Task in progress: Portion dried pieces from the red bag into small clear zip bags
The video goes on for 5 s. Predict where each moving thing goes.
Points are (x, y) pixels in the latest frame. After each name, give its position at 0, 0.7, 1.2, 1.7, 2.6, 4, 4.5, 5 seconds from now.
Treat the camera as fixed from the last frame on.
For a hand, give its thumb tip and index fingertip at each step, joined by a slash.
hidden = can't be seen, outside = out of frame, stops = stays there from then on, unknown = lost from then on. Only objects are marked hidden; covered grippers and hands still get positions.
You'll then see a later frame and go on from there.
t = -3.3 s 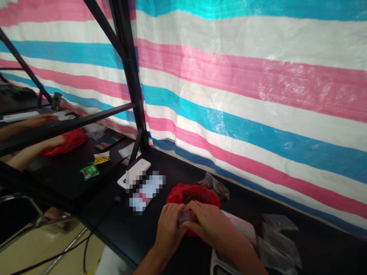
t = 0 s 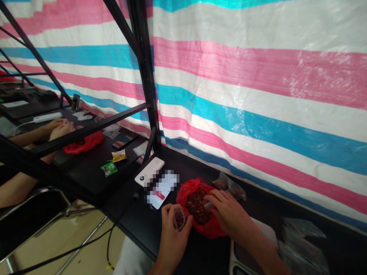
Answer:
small clear plastic scoop cup: (209, 205) (202, 205) (202, 208) (199, 213) (201, 201) (207, 200) stops
small clear zip bag: (179, 219) (182, 210) (181, 211) (187, 219) (180, 219) (258, 246) (258, 243) (258, 243)
left hand: (190, 213)/(186, 210) (194, 205)/(190, 207) (194, 206)/(190, 207) (197, 216)/(198, 211) (188, 210)/(184, 207) (215, 262)/(229, 256) (210, 264)/outside (204, 252)/(212, 264)
right hand: (213, 207)/(203, 200) (207, 209)/(200, 202) (206, 215)/(198, 207) (204, 222)/(195, 213) (208, 208)/(198, 199) (264, 224)/(257, 223) outside outside

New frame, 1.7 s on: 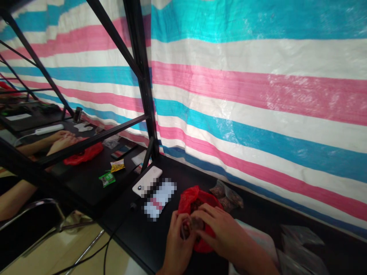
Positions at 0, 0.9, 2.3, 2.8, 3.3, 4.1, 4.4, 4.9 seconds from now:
small clear plastic scoop cup: (197, 223) (199, 211) (204, 209) stops
small clear zip bag: (185, 231) (177, 230) (258, 257) (257, 254) (257, 254) (255, 251) (252, 234) (209, 223)
left hand: (194, 226)/(195, 220) (185, 219)/(181, 216) outside/(226, 268) outside (201, 263)/outside (203, 273)/outside (201, 273)/outside outside
right hand: (200, 230)/(191, 222) (203, 216)/(194, 207) (259, 231)/(254, 231) outside outside (246, 238)/(268, 241) (244, 231)/(252, 223) (210, 225)/(206, 214)

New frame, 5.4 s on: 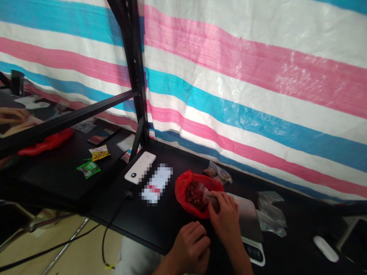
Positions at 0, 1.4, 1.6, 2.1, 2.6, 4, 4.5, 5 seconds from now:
small clear zip bag: (211, 200) (246, 219) (246, 219) (248, 212) (222, 184) (214, 188) (229, 183) (234, 177)
left hand: (205, 242)/(209, 247) (205, 243)/(212, 251) (206, 245)/(213, 253) (208, 242)/(218, 246) (218, 177)/(221, 177) (214, 181)/(217, 185) (210, 179)/(218, 178) (205, 177)/(212, 179)
right hand: (211, 201)/(209, 195) (270, 232)/(282, 223) (262, 225)/(268, 215) (243, 211)/(246, 204) (228, 185)/(228, 181) (220, 183)/(218, 187) (241, 179)/(238, 181) (251, 179)/(247, 173)

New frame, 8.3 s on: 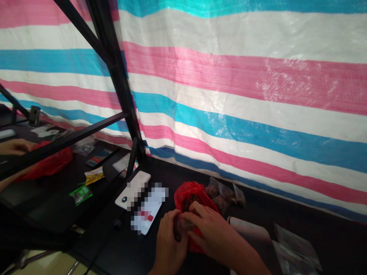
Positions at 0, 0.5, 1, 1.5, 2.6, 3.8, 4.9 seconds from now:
small clear plastic scoop cup: (186, 222) (199, 205) hidden hidden (187, 216) (196, 216) (187, 223)
small clear zip bag: (178, 228) (177, 227) (172, 214) (174, 218) (177, 225) (169, 243) (179, 232)
left hand: (182, 225)/(180, 212) (184, 220)/(180, 213) (183, 213)/(178, 208) (186, 216)/(181, 207) (187, 218)/(185, 212) (181, 235)/(174, 232) (191, 225)/(189, 221)
right hand: (191, 230)/(179, 220) (201, 210)/(190, 204) (201, 212)/(191, 206) (199, 212)/(195, 204) (195, 216)/(181, 210) (206, 229)/(194, 214) (193, 230)/(181, 224)

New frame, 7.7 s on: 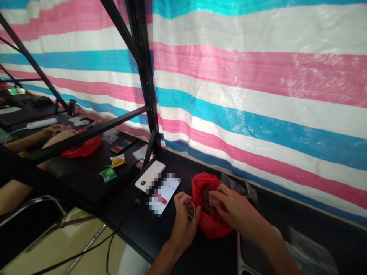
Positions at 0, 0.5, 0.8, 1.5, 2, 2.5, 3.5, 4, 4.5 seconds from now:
small clear plastic scoop cup: (214, 199) (214, 203) (210, 207) (217, 207) (197, 214) (196, 217) (208, 199) (210, 204) (212, 210)
small clear zip bag: (190, 211) (191, 234) (189, 223) (181, 222) (190, 220) (189, 222) (183, 219) (190, 216) (270, 255)
left hand: (196, 205)/(192, 200) (198, 222)/(191, 221) (199, 216)/(190, 213) (192, 214)/(186, 207) (198, 217)/(194, 205) (198, 215)/(194, 205) (190, 212)/(182, 201) (197, 220)/(180, 198) (185, 231)/(180, 217)
right hand: (220, 206)/(207, 196) (223, 213)/(211, 206) (217, 215)/(208, 207) (221, 211)/(212, 205) (205, 218)/(192, 210) (203, 217)/(190, 210) (214, 204)/(203, 189) (202, 224)/(199, 225) (279, 242)/(274, 236)

